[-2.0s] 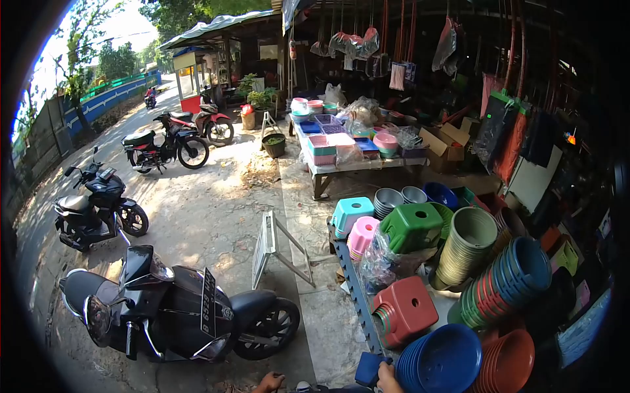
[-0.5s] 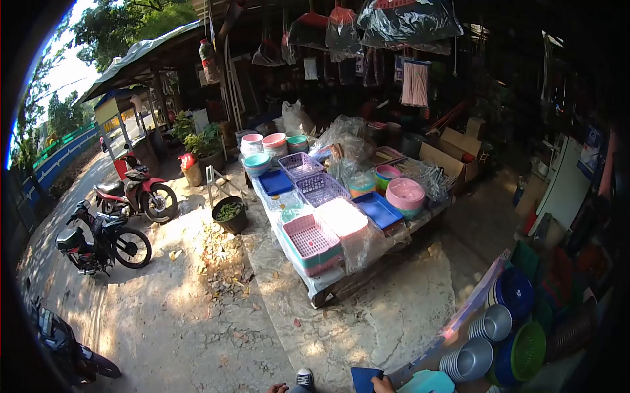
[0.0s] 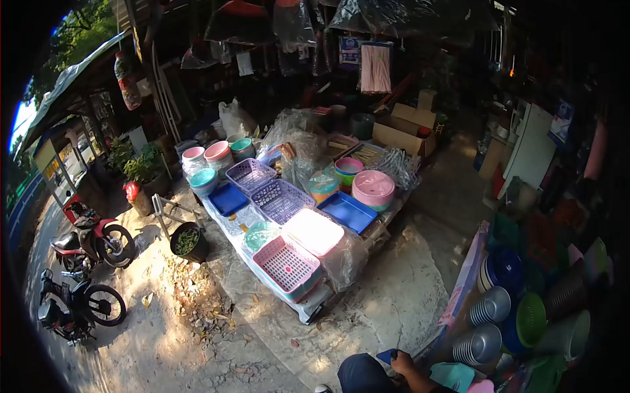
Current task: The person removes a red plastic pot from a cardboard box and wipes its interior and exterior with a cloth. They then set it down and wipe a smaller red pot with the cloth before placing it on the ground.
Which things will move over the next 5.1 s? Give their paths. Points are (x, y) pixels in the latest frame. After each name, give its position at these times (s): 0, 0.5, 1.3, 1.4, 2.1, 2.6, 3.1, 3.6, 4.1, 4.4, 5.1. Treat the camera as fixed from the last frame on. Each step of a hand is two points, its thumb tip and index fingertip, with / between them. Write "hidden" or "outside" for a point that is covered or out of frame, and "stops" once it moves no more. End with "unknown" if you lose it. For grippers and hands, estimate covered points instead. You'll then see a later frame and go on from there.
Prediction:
blue cloth: hidden hidden hidden hidden hidden (461, 155) (448, 136) (431, 130) (428, 135) (429, 135) (433, 120)
stack of red plastic pots: hidden hidden (423, 133) (423, 133) (423, 133) (423, 133) (423, 133) (423, 133) (423, 133) (423, 133) (427, 121)

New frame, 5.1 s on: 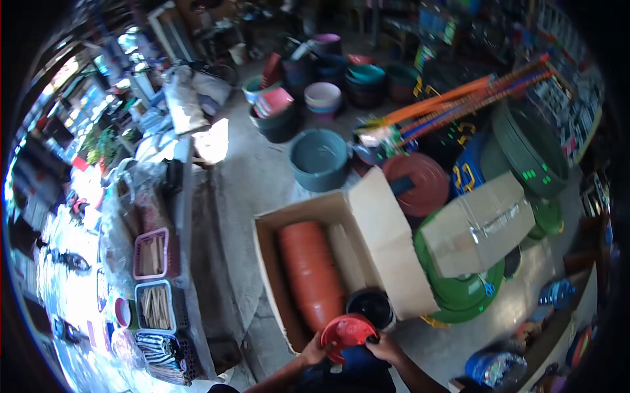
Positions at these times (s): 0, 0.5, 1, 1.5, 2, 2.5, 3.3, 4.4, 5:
blue cloth: (358, 359) (304, 383) outside outside outside outside outside (94, 391) hidden
red plastic pot: (348, 336) (278, 379) outside outside outside outside outside outside hidden
stack of red plastic pots: (348, 338) (281, 380) outside outside outside outside outside outside hidden
left hand: (333, 343)/(329, 331) (275, 390)/(263, 376) outside outside outside outside outside outside unknown
right hand: (366, 342)/(369, 331) (298, 375)/(296, 364) outside outside outside outside outside (92, 391)/(92, 389) unknown

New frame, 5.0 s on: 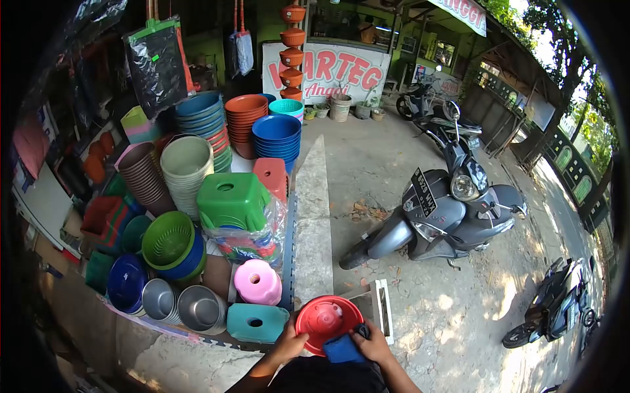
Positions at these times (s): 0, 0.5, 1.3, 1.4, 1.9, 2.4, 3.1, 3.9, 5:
blue cloth: (343, 350) (326, 274) (352, 165) (349, 154) (333, 118) (325, 106) (338, 109) (329, 153) (322, 170)
red plastic pot: (328, 323) (308, 263) (347, 154) (346, 143) (323, 112) (315, 109) (335, 115) (329, 160) (324, 176)
stack of red plastic pots: (328, 324) (308, 281) (347, 176) (347, 165) (325, 131) (318, 127) (333, 129) (328, 167) (321, 183)
left hand: (306, 334)/(306, 313) (302, 275)/(295, 263) (336, 154)/(335, 150) (336, 142)/(335, 139) (317, 114)/(313, 112) (316, 113)/(308, 114) (345, 117)/(340, 123) (337, 159)/(336, 166) (332, 175)/(334, 176)
right hand: (352, 333)/(359, 319) (325, 257)/(328, 255) (358, 160)/(360, 160) (356, 150)/(356, 149) (332, 112)/(334, 116) (320, 104)/(319, 106) (332, 109)/(327, 112) (324, 157)/(322, 159) (318, 172)/(314, 172)

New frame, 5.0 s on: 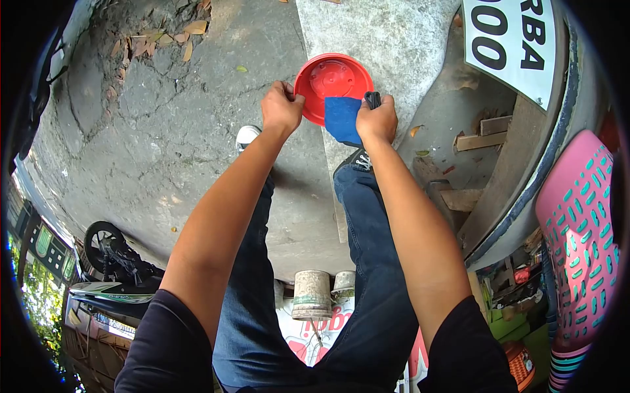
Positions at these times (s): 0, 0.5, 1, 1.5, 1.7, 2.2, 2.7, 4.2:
blue cloth: (344, 119) (346, 188) outside hidden hidden hidden hidden hidden
red plastic pot: (334, 88) (324, 142) hidden hidden hidden hidden hidden hidden
stack of red plastic pots: (334, 90) (336, 77) (336, 77) (336, 77) (336, 77) (336, 77) (336, 77) hidden
left hand: (299, 98)/(290, 95) (274, 151)/(263, 145) unknown
right hand: (364, 104)/(377, 104) (379, 161)/(402, 156) outside unknown

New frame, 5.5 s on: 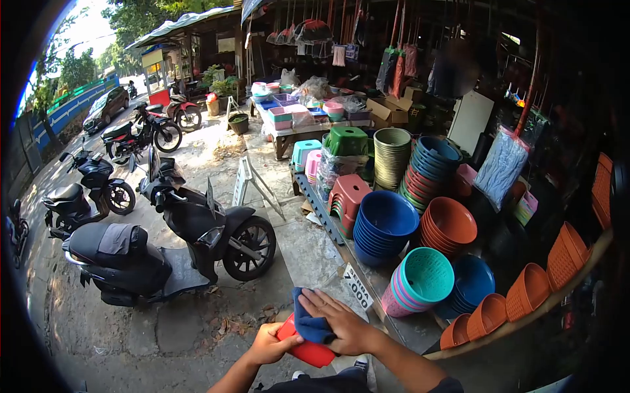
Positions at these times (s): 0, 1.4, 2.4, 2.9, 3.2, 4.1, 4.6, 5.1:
blue cloth: (310, 318) (350, 310) (363, 348) (386, 369) (401, 359) (412, 346) (367, 360) (339, 349)
red plastic pot: (307, 342) (325, 336) (337, 333) (387, 344) (411, 339) (425, 339) (424, 330) (424, 330)
left hand: (297, 336)/(301, 334) (314, 334)/(321, 330) (342, 357)/(333, 353) (373, 361)/(380, 345) (400, 349)/(398, 336) (413, 335)/(413, 332) (349, 352)/(348, 349) (314, 347)/(310, 345)
right hand: (314, 340)/(302, 300) (348, 318)/(337, 310) (368, 352)/(366, 325) (388, 372)/(391, 360) (403, 361)/(408, 351) (411, 347)/(418, 337) (371, 359)/(378, 349) (339, 341)/(344, 339)

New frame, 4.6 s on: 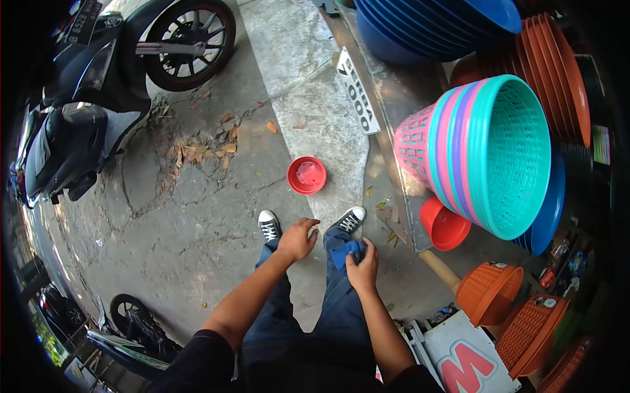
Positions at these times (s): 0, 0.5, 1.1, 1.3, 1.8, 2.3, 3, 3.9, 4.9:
blue cloth: (344, 253) (315, 194) (317, 184) (315, 184) (305, 211) (239, 337) (116, 313) (127, 326) hidden
red plastic pot: (307, 175) (307, 175) (303, 174) (302, 174) (285, 193) (179, 303) (153, 319) (98, 372) (71, 347)
left hand: (316, 232)/(317, 222) (276, 189)/(273, 184) (288, 181)/(283, 178) (287, 181)/(282, 179) (260, 193)/(254, 184) (132, 317)/(155, 242) (117, 338)/(126, 264) (74, 370)/(49, 286) (72, 368)/(49, 285)
right hand: (350, 254)/(367, 237) (316, 182)/(324, 178) (320, 174)/(327, 172) (319, 173)/(327, 170) (310, 196)/(322, 193) (236, 338)/(255, 307) (129, 335)/(106, 296) (150, 360)/(135, 316) unknown

